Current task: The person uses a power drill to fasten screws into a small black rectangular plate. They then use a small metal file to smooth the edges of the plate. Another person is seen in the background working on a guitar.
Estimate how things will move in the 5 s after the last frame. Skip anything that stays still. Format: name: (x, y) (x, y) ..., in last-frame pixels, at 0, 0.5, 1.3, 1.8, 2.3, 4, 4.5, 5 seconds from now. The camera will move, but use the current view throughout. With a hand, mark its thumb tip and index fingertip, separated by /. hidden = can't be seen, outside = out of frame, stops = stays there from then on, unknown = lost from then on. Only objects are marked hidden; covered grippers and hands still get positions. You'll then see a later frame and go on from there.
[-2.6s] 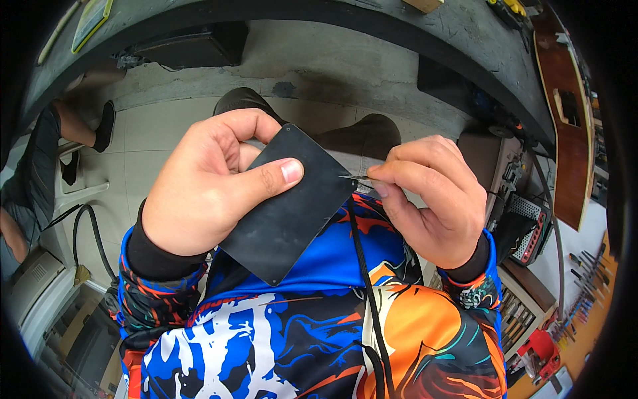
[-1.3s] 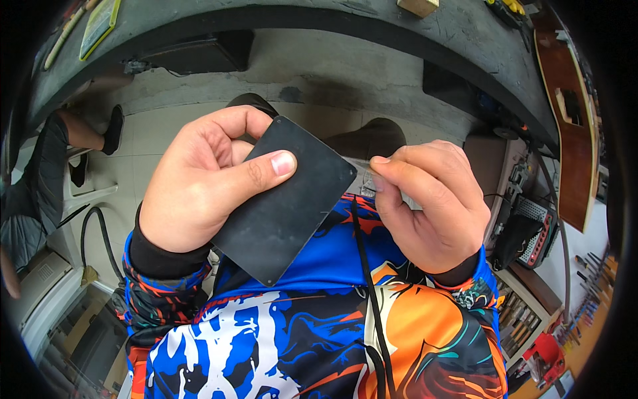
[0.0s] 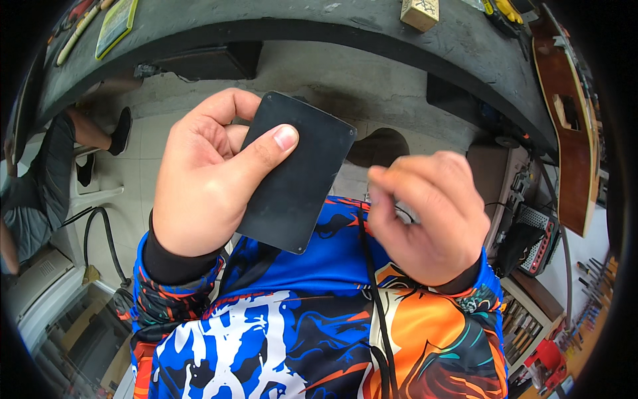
black rectangular plate: (293, 173) (293, 171) (287, 172) (286, 172) (288, 170) (285, 171) (284, 167) (278, 162)
small metal filing blade: (361, 174) (347, 182) (342, 160) (327, 206) (331, 181) (348, 146) (315, 249) (323, 175)
left hand: (291, 131)/(285, 123) (287, 131)/(281, 117) (286, 133)/(275, 118) (281, 134)/(270, 115) (283, 132)/(272, 114) (273, 122)/(271, 111) (274, 114)/(273, 106) (266, 114)/(266, 104)
right hand: (379, 189)/(382, 174) (378, 187)/(370, 182) (380, 174)/(368, 162) (370, 208)/(357, 204) (375, 185)/(362, 182) (370, 157)/(372, 151) (340, 240)/(335, 231) (359, 179)/(351, 177)

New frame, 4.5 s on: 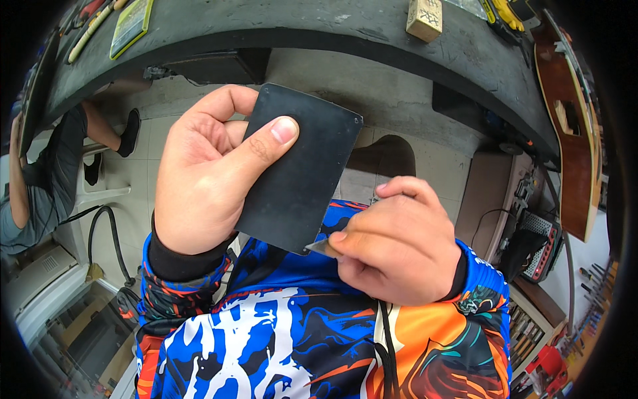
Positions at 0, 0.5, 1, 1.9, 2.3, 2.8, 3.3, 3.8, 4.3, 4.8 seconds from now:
black rectangular plate: (296, 170) (291, 165) (292, 162) (292, 162) (291, 160) (285, 159) (288, 168) (288, 179) (284, 178) (282, 183)
small metal filing blade: (323, 247) (332, 178) (330, 227) (331, 221) (319, 238) (320, 227) (363, 155) (360, 137) (353, 170) (359, 134)
left hand: (288, 119)/(287, 112) (281, 119)/(280, 110) (283, 116)/(279, 111) (289, 122)/(279, 108) (287, 121)/(274, 107) (283, 120)/(271, 106) (280, 129)/(271, 114) (280, 136)/(274, 121) (275, 135)/(271, 122) (271, 131)/(272, 124)
right hand: (347, 240)/(342, 230) (366, 182)/(358, 180) (358, 225)/(353, 221) (370, 220)/(355, 225) (355, 234)/(343, 234) (356, 223)/(344, 225) (398, 167)/(388, 159) (410, 152)/(392, 129) (404, 175)/(387, 158) (395, 142)/(386, 129)

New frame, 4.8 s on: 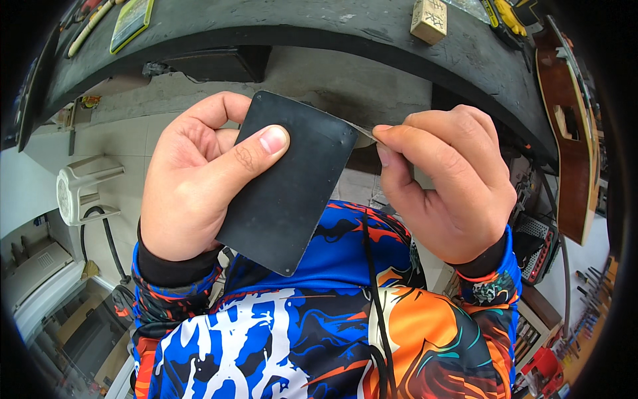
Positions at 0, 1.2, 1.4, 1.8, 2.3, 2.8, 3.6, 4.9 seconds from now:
black rectangular plate: (286, 182) (297, 187) (300, 185) (294, 177) (283, 176) (273, 175) (326, 84) (282, 193)
small metal filing blade: (365, 134) (372, 135) (364, 143) (344, 177) (341, 150) (362, 144) (364, 162) (362, 126)
right hand: (400, 143)/(393, 130) (400, 148)/(401, 140) (395, 153)/(391, 143) (383, 180)/(374, 175) (380, 163)/(371, 152) (397, 160)/(388, 148) (397, 177)/(387, 165) (391, 145)/(389, 134)

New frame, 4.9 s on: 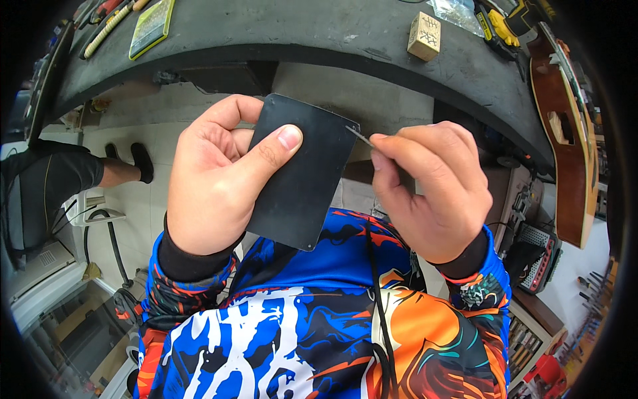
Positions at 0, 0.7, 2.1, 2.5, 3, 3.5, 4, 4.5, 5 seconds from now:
black rectangular plate: (300, 172) (254, 152) (154, 108) (203, 17) outside hidden hidden hidden hidden
small metal filing blade: (362, 138) (364, 182) hidden outside outside hidden hidden hidden hidden
left hand: (294, 128)/(289, 120) (269, 119)/(262, 117) (209, 80)/(201, 80) (229, 21)/(223, 16) (285, 4)/outside unknown
right hand: (388, 154)/(384, 144) (379, 200)/(379, 190) (333, 208)/(329, 210) outside outside unknown

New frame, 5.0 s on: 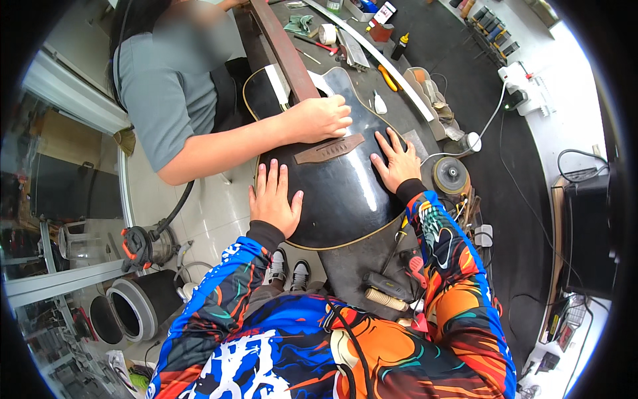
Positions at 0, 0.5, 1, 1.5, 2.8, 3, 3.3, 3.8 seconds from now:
left hand: (297, 195)/(282, 166) (297, 195)/(276, 166) (291, 193)/(266, 168) stops

